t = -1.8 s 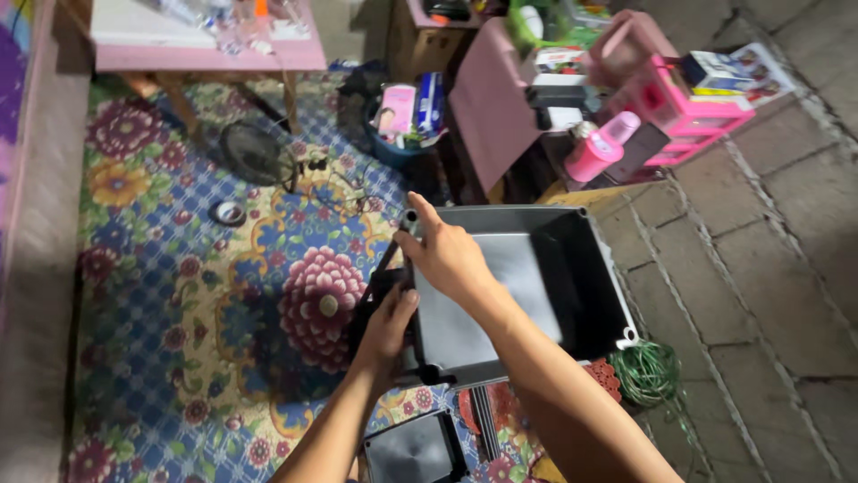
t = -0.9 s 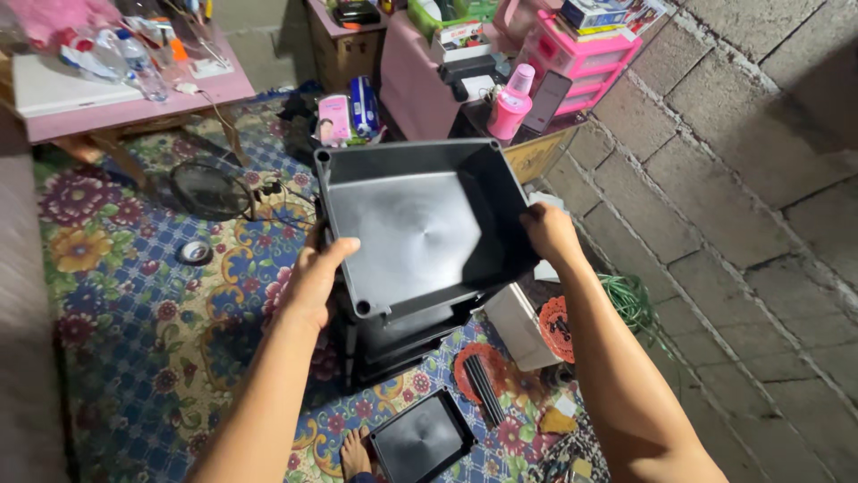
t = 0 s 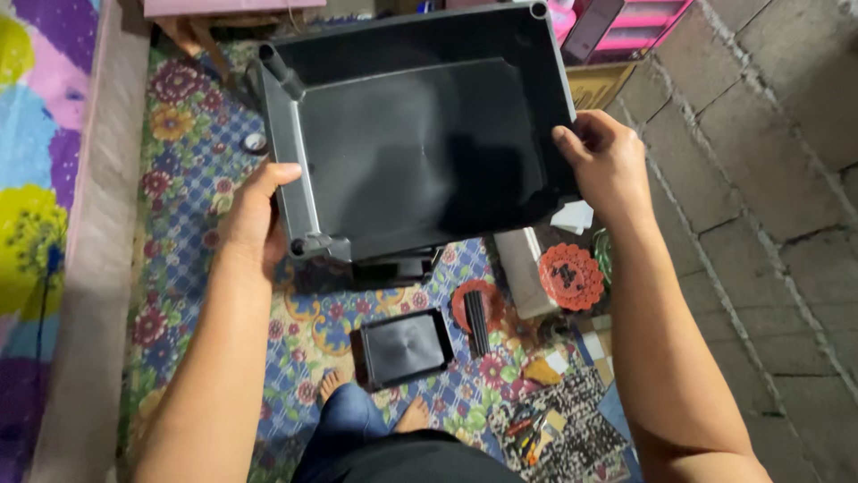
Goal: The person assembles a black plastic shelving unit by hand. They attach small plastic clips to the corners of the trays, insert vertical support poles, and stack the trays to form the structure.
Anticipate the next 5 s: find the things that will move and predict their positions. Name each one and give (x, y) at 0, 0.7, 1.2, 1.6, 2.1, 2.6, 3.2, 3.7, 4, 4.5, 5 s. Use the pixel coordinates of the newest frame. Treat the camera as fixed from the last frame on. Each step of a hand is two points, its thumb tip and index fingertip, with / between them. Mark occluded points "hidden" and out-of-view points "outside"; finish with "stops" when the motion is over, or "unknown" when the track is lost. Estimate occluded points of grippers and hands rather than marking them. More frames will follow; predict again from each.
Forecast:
black plastic tray: (416, 134) (415, 351) (414, 388) (418, 360) (417, 346) (414, 342) (400, 335) stops
left hand: (287, 169)/(302, 160) (336, 368)/(337, 356) (361, 414)/(349, 413) (377, 398)/(373, 394) (381, 379)/(377, 374) (378, 379)/(373, 370) (371, 397)/(367, 384) (340, 388)/(339, 374) (338, 344)/(343, 336) (355, 283)/(359, 283) (403, 241)/(404, 223)
right hand: (558, 132)/(573, 130) (499, 344)/(503, 337) (477, 383)/(477, 382) (471, 359)/(471, 355) (468, 341)/(468, 334) (463, 342)/(463, 334) (454, 377)/(453, 365) (432, 370)/(431, 361) (407, 350)/(405, 342) (447, 281)/(441, 277) (462, 218)/(473, 208)

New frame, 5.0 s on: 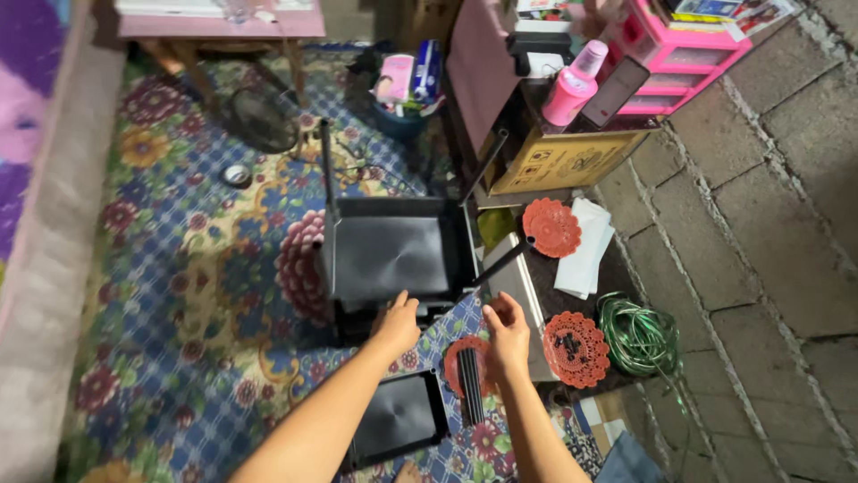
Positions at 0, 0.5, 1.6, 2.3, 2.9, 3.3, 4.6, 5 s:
black support pole: (503, 263) (509, 250) (499, 243) (501, 244) (502, 247) (498, 250) (510, 256) (505, 257)
left hand: (414, 327)/(415, 304) (422, 315)/(433, 282) (412, 294)/(436, 273) (411, 292)/(436, 274) (419, 295)/(437, 278) (417, 294)/(438, 275) (431, 302)/(440, 281) (429, 302)/(441, 282)
right hand: (486, 308)/(497, 294) (466, 262)/(484, 255) (476, 239)/(471, 264) (476, 240)/(471, 264) (472, 249)/(475, 271) (474, 249)/(473, 269) (483, 250)/(478, 269) (473, 258)/(480, 276)

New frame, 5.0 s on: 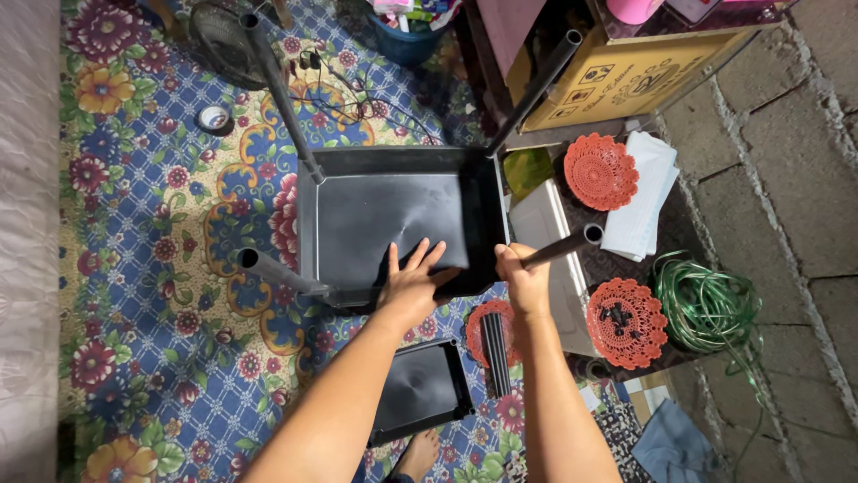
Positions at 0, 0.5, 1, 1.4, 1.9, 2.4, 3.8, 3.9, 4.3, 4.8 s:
black support pole: (550, 252) (558, 259) (574, 245) (649, 250) (552, 375) (540, 376) (516, 370) (514, 364) (514, 364) hidden
left hand: (442, 301)/(458, 272) (443, 298)/(458, 271) (442, 300)/(460, 272) (445, 306)/(460, 271) (448, 311)/(461, 274) (456, 323)/(466, 282) (467, 340)/(469, 293) (467, 339)/(469, 292) (459, 323)/(459, 286) (430, 280)/(414, 220)
right hand: (502, 247)/(512, 273) (516, 238)/(510, 267) (517, 239)/(519, 268) (605, 264)/(576, 268) (540, 406)/(538, 392) (532, 416)/(530, 400) (500, 415)/(509, 399) (495, 417)/(503, 405) (491, 411)/(486, 401) (522, 245)/(526, 229)

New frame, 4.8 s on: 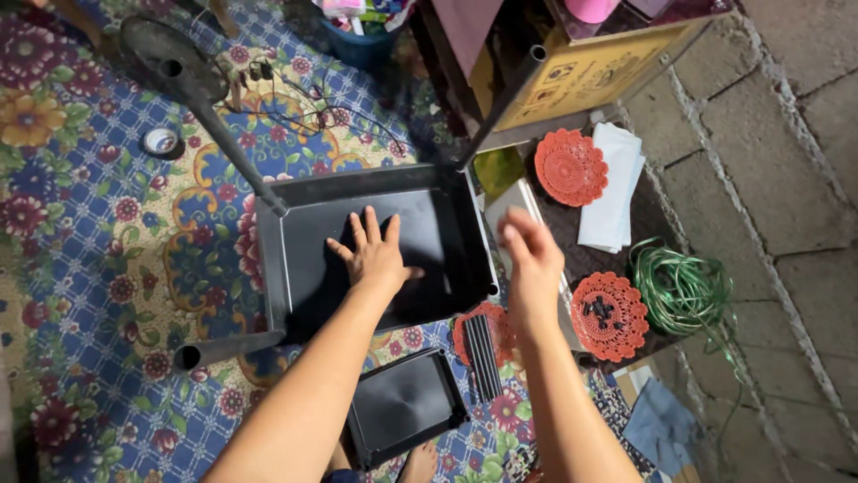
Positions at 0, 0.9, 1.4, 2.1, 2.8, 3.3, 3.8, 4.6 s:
black support pole: (499, 110) (495, 105) (493, 97) (490, 101) (495, 105) (488, 105) (544, 83) (611, 279)
right hand: (507, 232)/(509, 216) (474, 114)/(462, 145) (456, 123)/(458, 151) (456, 124)/(458, 151) (475, 116)/(461, 144) (461, 121)/(460, 150) (530, 119)/(508, 132) (591, 295)/(573, 284)

